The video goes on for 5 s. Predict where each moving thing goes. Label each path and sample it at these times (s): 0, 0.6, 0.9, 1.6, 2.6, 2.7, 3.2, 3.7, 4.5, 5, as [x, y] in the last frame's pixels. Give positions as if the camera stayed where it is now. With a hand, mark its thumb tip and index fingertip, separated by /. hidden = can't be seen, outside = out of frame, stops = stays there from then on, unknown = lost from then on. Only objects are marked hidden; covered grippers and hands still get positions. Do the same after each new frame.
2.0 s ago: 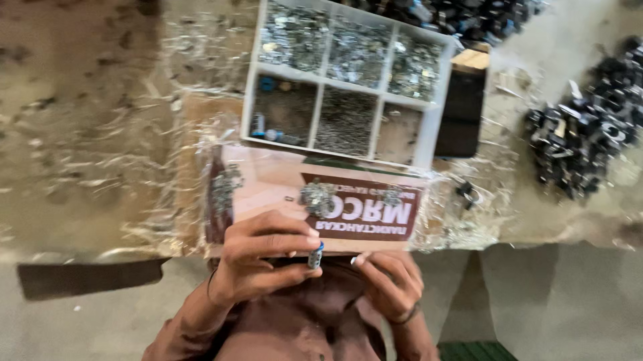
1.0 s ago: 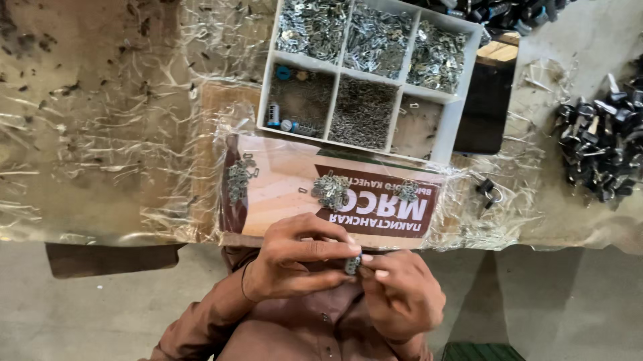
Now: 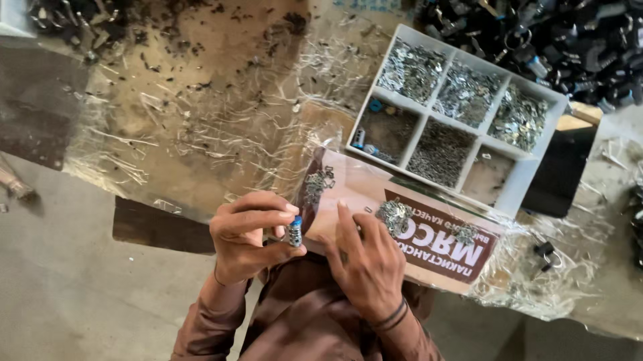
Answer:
lock cylinder with blue cap: [295, 232] [376, 287] [404, 297] [414, 302] [376, 267] [378, 269] [395, 296] [412, 304] [383, 270] [387, 271]
left hand: [302, 252]/[292, 217] [369, 296]/[377, 271] [389, 305]/[407, 282] [400, 311]/[417, 287] [368, 282]/[377, 251] [370, 285]/[379, 254] [384, 308]/[400, 280] [399, 317]/[415, 287] [379, 287]/[382, 255] [383, 287]/[387, 255]
right hand: [322, 238]/[342, 201] [375, 291]/[387, 287] [417, 311]/[427, 309] [412, 307]/[425, 306] [393, 279]/[421, 260] [393, 284]/[421, 262] [406, 313]/[414, 310] [410, 309]/[428, 313] [397, 252]/[403, 244] [417, 267]/[461, 252]

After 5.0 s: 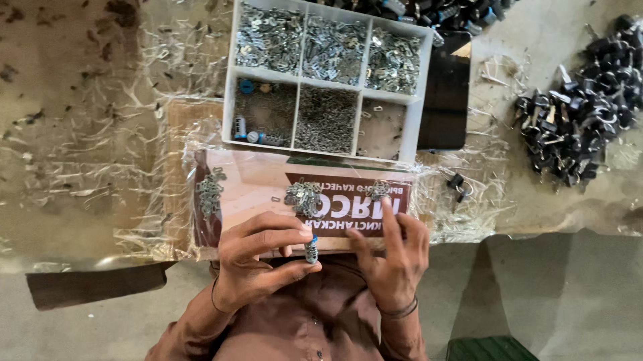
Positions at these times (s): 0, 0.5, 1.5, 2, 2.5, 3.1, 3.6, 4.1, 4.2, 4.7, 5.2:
lock cylinder with blue cap: [311, 251] [317, 255] [343, 266] [345, 265] [351, 258] [358, 232] [357, 230] [339, 229] [337, 230] hidden hidden
black-headed keys on a ring: [457, 185] [457, 185] [457, 185] [457, 185] [457, 185] [457, 185] [395, 237] [364, 230] [364, 230] hidden hidden
left hand: [313, 267]/[306, 236] [318, 270]/[313, 240] [335, 280]/[340, 251] [338, 281]/[345, 249] [343, 272]/[350, 243] [345, 239]/[359, 224] [351, 237]/[359, 220] [334, 238]/[328, 219] [333, 241]/[330, 217] [280, 226]/[265, 207] [272, 212]/[258, 191]
right hand: [353, 232]/[387, 204] [347, 255]/[376, 223] [354, 271]/[366, 268] [358, 265]/[363, 270] [368, 265]/[384, 236] [455, 184]/[474, 175] [393, 239]/[397, 228] [356, 233]/[358, 220] [359, 235]/[361, 221] [414, 199]/[450, 126] [514, 97]/[543, 85]

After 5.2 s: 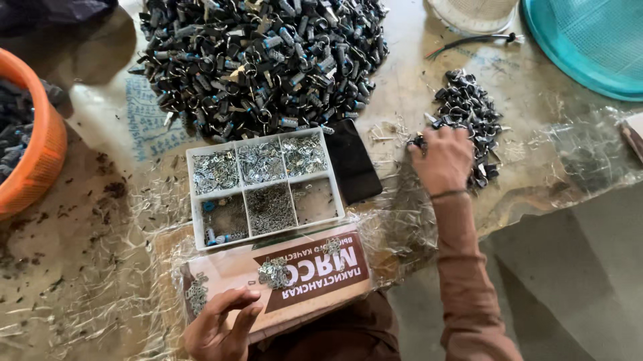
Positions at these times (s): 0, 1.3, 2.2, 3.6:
black-headed keys on a ring: hidden [324, 296] [395, 217] [383, 219]
lock cylinder with blue cap: [223, 239] [223, 239] hidden [262, 258]
left hand: [258, 303]/[241, 289] [320, 315]/[317, 307] [229, 238]/[224, 225] [278, 265]/[259, 248]
right hand: [412, 145]/[426, 132] [337, 295]/[329, 287] [384, 209]/[388, 201] [355, 259]/[363, 242]

